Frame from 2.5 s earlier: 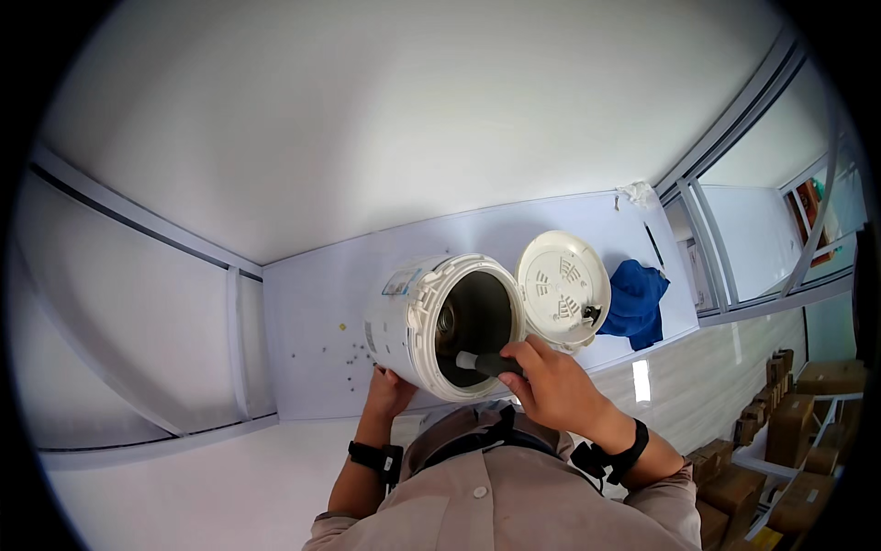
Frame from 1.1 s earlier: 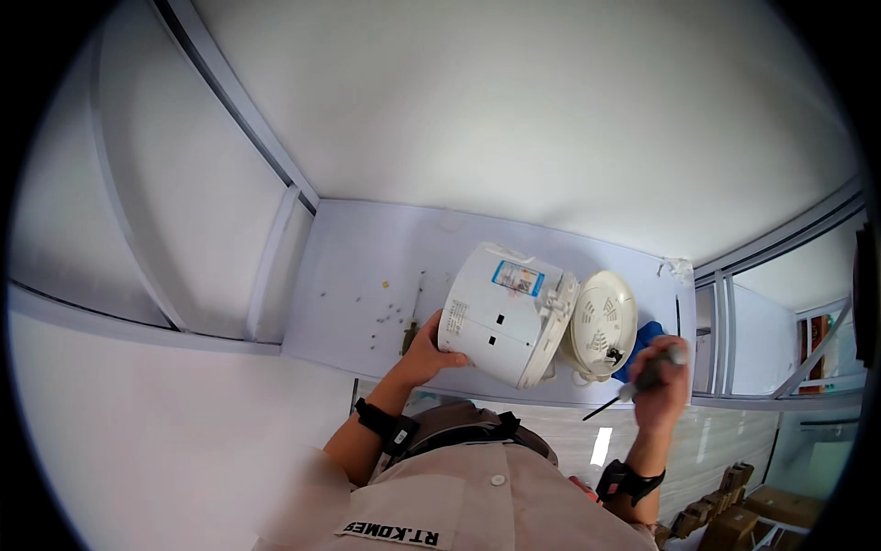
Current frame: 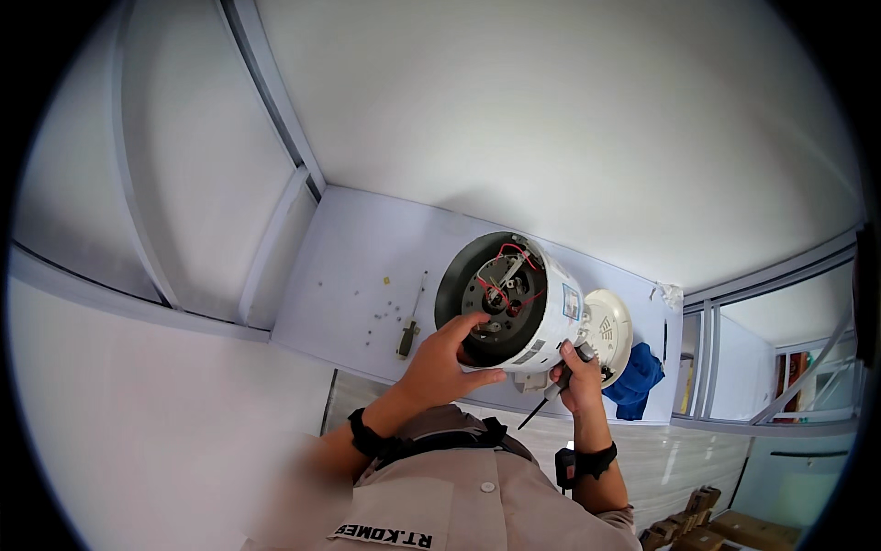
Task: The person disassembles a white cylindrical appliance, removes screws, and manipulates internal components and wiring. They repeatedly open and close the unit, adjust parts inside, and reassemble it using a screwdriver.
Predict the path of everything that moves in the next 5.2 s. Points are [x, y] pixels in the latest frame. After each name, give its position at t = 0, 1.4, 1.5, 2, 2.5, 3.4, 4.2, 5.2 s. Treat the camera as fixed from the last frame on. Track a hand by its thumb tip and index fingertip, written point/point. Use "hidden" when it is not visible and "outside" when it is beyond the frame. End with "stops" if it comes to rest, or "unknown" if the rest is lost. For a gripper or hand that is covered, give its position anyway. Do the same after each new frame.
white cylindrical rice cooker body: [509, 303] [505, 304] [506, 303] [501, 310] [502, 315] [496, 313] [490, 307] [466, 313]
grey-handled screwdriver: [556, 386] [557, 385] [557, 385] [554, 387] [572, 382] [521, 394] [517, 388] [574, 350]
left hand: [499, 376]/[488, 316] [489, 355]/[496, 340] [491, 352]/[493, 338] [495, 356]/[492, 343] [495, 369]/[492, 354] [496, 364]/[493, 348] [485, 376]/[480, 315] [408, 323]/[402, 292]
right hand: [565, 342]/[562, 340] [568, 333]/[560, 339] [568, 333]/[560, 339] [556, 348]/[551, 352] [545, 372]/[561, 360] [506, 390]/[522, 384] [502, 385]/[519, 380] [547, 329]/[571, 312]

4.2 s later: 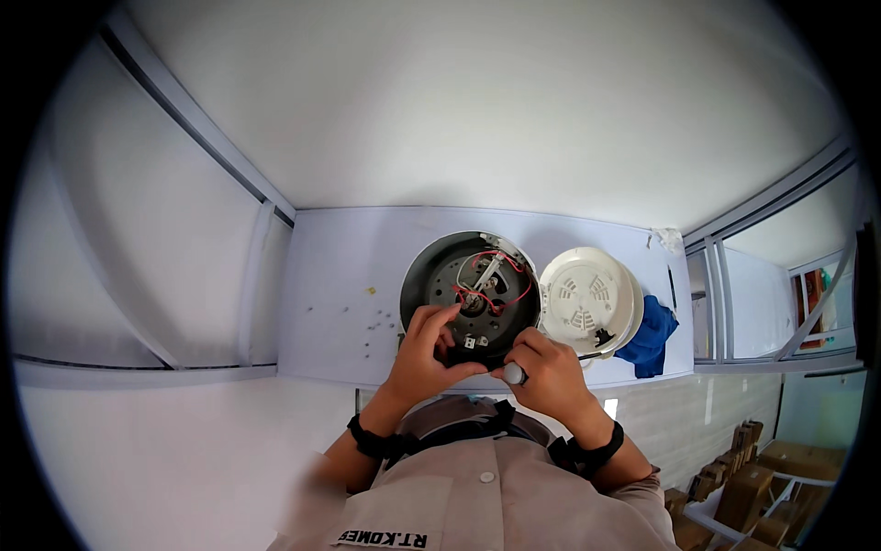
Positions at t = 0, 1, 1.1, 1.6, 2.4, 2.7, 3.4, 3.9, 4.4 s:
white cylindrical rice cooker body: [469, 298] [455, 304] [456, 301] [469, 299] [497, 284] [497, 281] stops
grey-handled screwdriver: [513, 373] [564, 324] [567, 329] [550, 337] [565, 332] [561, 331] [551, 333] [556, 334] [566, 338]
left hand: [480, 367]/[459, 308] [400, 327]/[387, 298] [402, 326]/[390, 298] [420, 328]/[408, 291] [374, 326]/[375, 314] [389, 321]/[384, 316] [394, 309]/[392, 304] [386, 307]/[384, 306] [409, 306]/[409, 304]
right hand: [498, 373]/[514, 365] [531, 308]/[553, 286] [538, 305]/[559, 280] [529, 309]/[532, 303] [533, 308]/[548, 305] [531, 307]/[546, 306] [523, 307]/[537, 307] [529, 310]/[540, 303] [552, 303]/[554, 296]

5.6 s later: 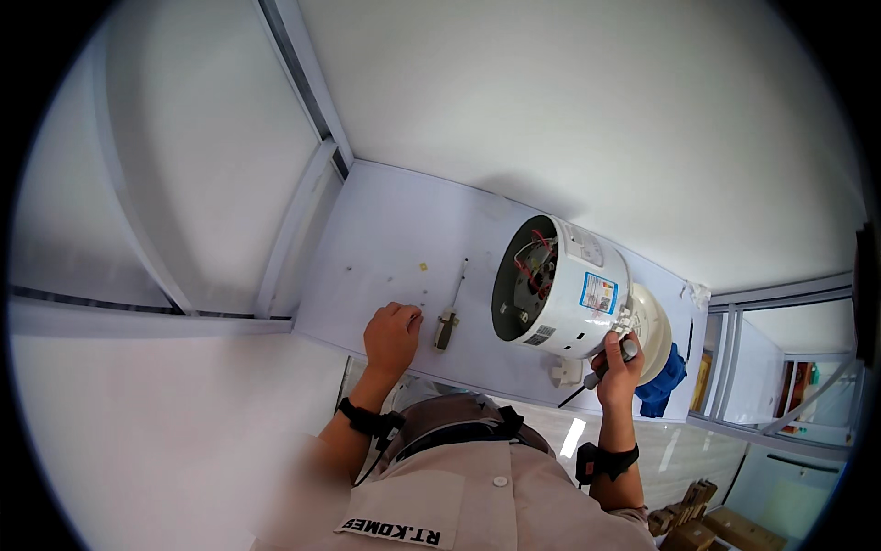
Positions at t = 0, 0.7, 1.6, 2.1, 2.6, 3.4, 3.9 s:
grey-handled screwdriver: [603, 372] [605, 362] [604, 361] [618, 376] [616, 379] [609, 392] [618, 383]
small metal screw: hidden hidden hidden hidden hidden [491, 320] [509, 337]
left hand: [419, 318]/[416, 313] [394, 301]/[387, 290] [413, 304]/[415, 298] [414, 310]/[417, 301] [420, 303]/[420, 297] [478, 320]/[486, 308] [491, 333]/[496, 320]
right hand: [610, 332]/[608, 327] [600, 327]/[599, 324] [594, 330]/[597, 326] [611, 343]/[623, 336] [603, 351]/[611, 346] [688, 402]/[659, 374] [682, 400]/[659, 375]

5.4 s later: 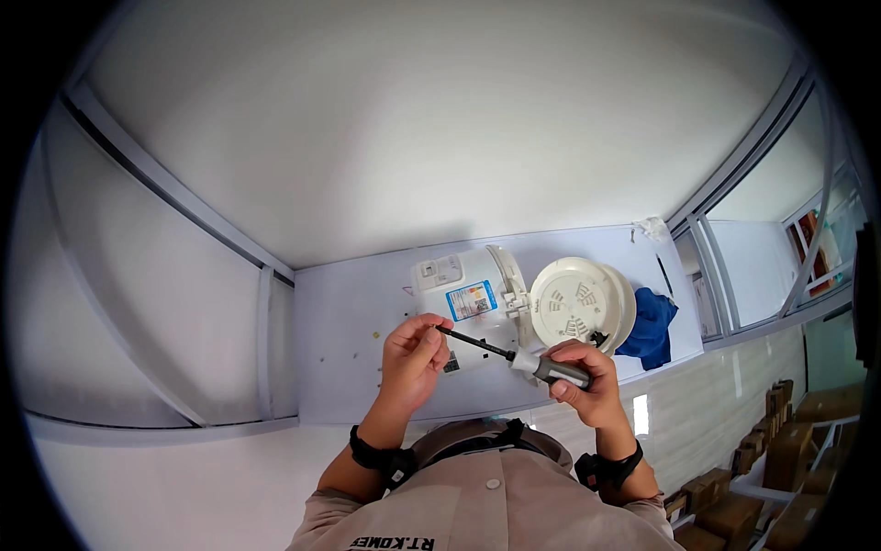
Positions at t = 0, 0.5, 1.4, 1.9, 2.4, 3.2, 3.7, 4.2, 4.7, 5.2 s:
grey-handled screwdriver: [527, 362] [525, 363] [603, 338] [570, 318] [548, 317] [529, 321] [537, 330] [524, 328] [508, 331] [488, 334]
small metal screw: [436, 326] [439, 320] [542, 283] [529, 250] [511, 250] [474, 258] [463, 285] [466, 310] hidden hidden
left hand: [433, 333]/[439, 320] [435, 325]/[445, 312] [437, 334]/[431, 327] [414, 323]/[432, 328] [381, 333]/[406, 320] [406, 332]/[432, 332] [414, 339]/[422, 349] [436, 329]/[444, 318] [457, 318]/[472, 309] [457, 326]/[476, 320]
right hand: [550, 388]/[553, 361] [547, 388]/[546, 362] [620, 362]/[624, 343] [580, 350]/[574, 321] [562, 344]/[553, 317] [545, 348]/[535, 319] [553, 360]/[557, 328] [552, 357]/[556, 327] [521, 355]/[526, 318] [496, 354]/[495, 320]

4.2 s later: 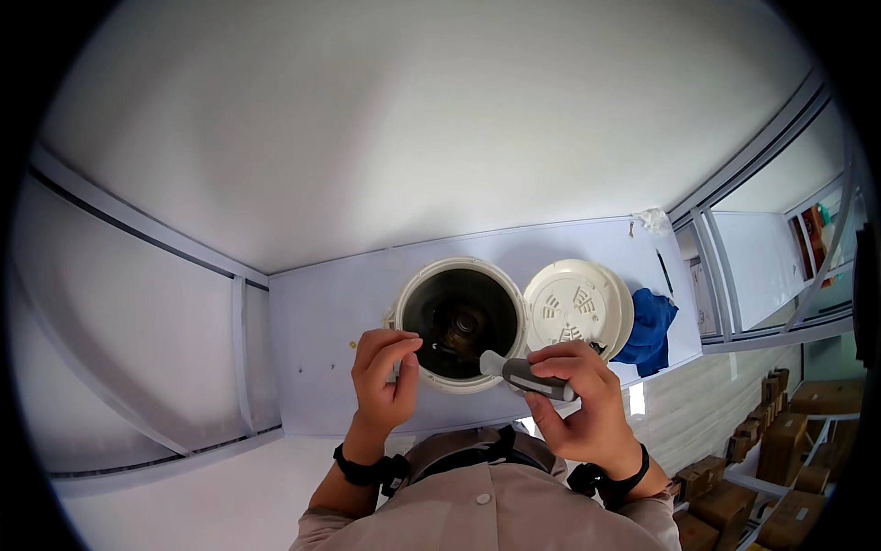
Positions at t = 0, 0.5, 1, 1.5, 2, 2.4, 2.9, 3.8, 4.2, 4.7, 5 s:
grey-handled screwdriver: [501, 366] [483, 366] [463, 363] [460, 358] [460, 355] [456, 357] [458, 346] [462, 345] [469, 338] [468, 361] [463, 356]
left hand: [407, 354]/[414, 344] [430, 341]/[446, 333] [430, 349]/[451, 344] [421, 349]/[447, 345] [419, 346]/[445, 343] [421, 346]/[444, 342] [443, 359]/[447, 338] [460, 358]/[455, 327] [457, 361]/[457, 314] [461, 387]/[454, 333] [459, 365]/[451, 347]
right hand: [533, 397]/[537, 369] [499, 390]/[503, 355] [472, 385]/[470, 350] [467, 377]/[463, 345] [466, 374]/[463, 342] [458, 375]/[455, 343] [440, 361]/[461, 328] [455, 358]/[457, 326] [455, 357]/[468, 325] [446, 373]/[469, 346] [429, 360]/[483, 353]

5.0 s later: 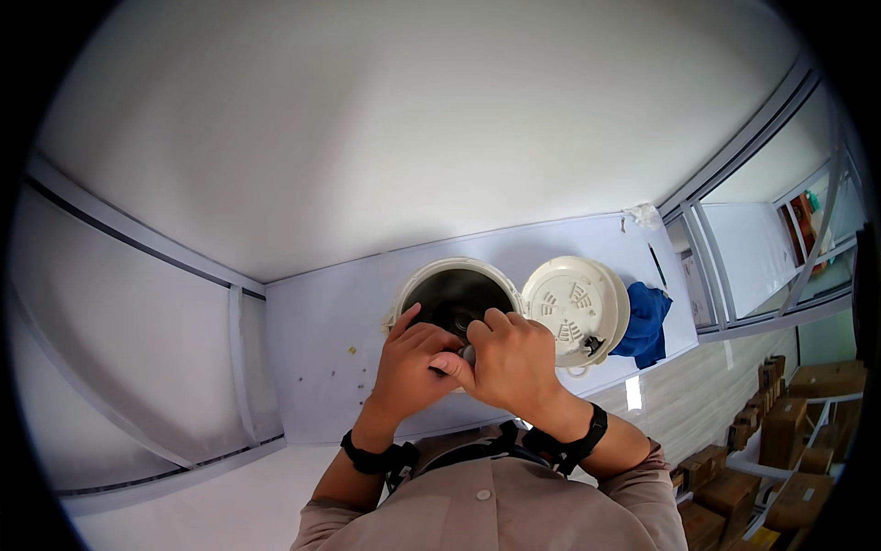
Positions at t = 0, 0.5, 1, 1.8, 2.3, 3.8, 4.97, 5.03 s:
grey-handled screwdriver: [468, 354] [467, 354] [461, 357] [478, 353] [467, 359] [470, 352] [471, 380] [473, 380]
left hand: [463, 364]/[455, 347] [463, 367]/[464, 318] [465, 374]/[453, 309] [463, 370]/[458, 318] [464, 368]/[458, 316] [469, 385]/[455, 315] [453, 401]/[435, 396] [454, 403]/[438, 396]
right hand: [435, 360]/[488, 350] [458, 368]/[475, 343] [459, 375]/[469, 350] [457, 368]/[495, 351] [452, 377]/[475, 349] [448, 367]/[482, 351] [488, 392]/[489, 369] [493, 392]/[489, 364]

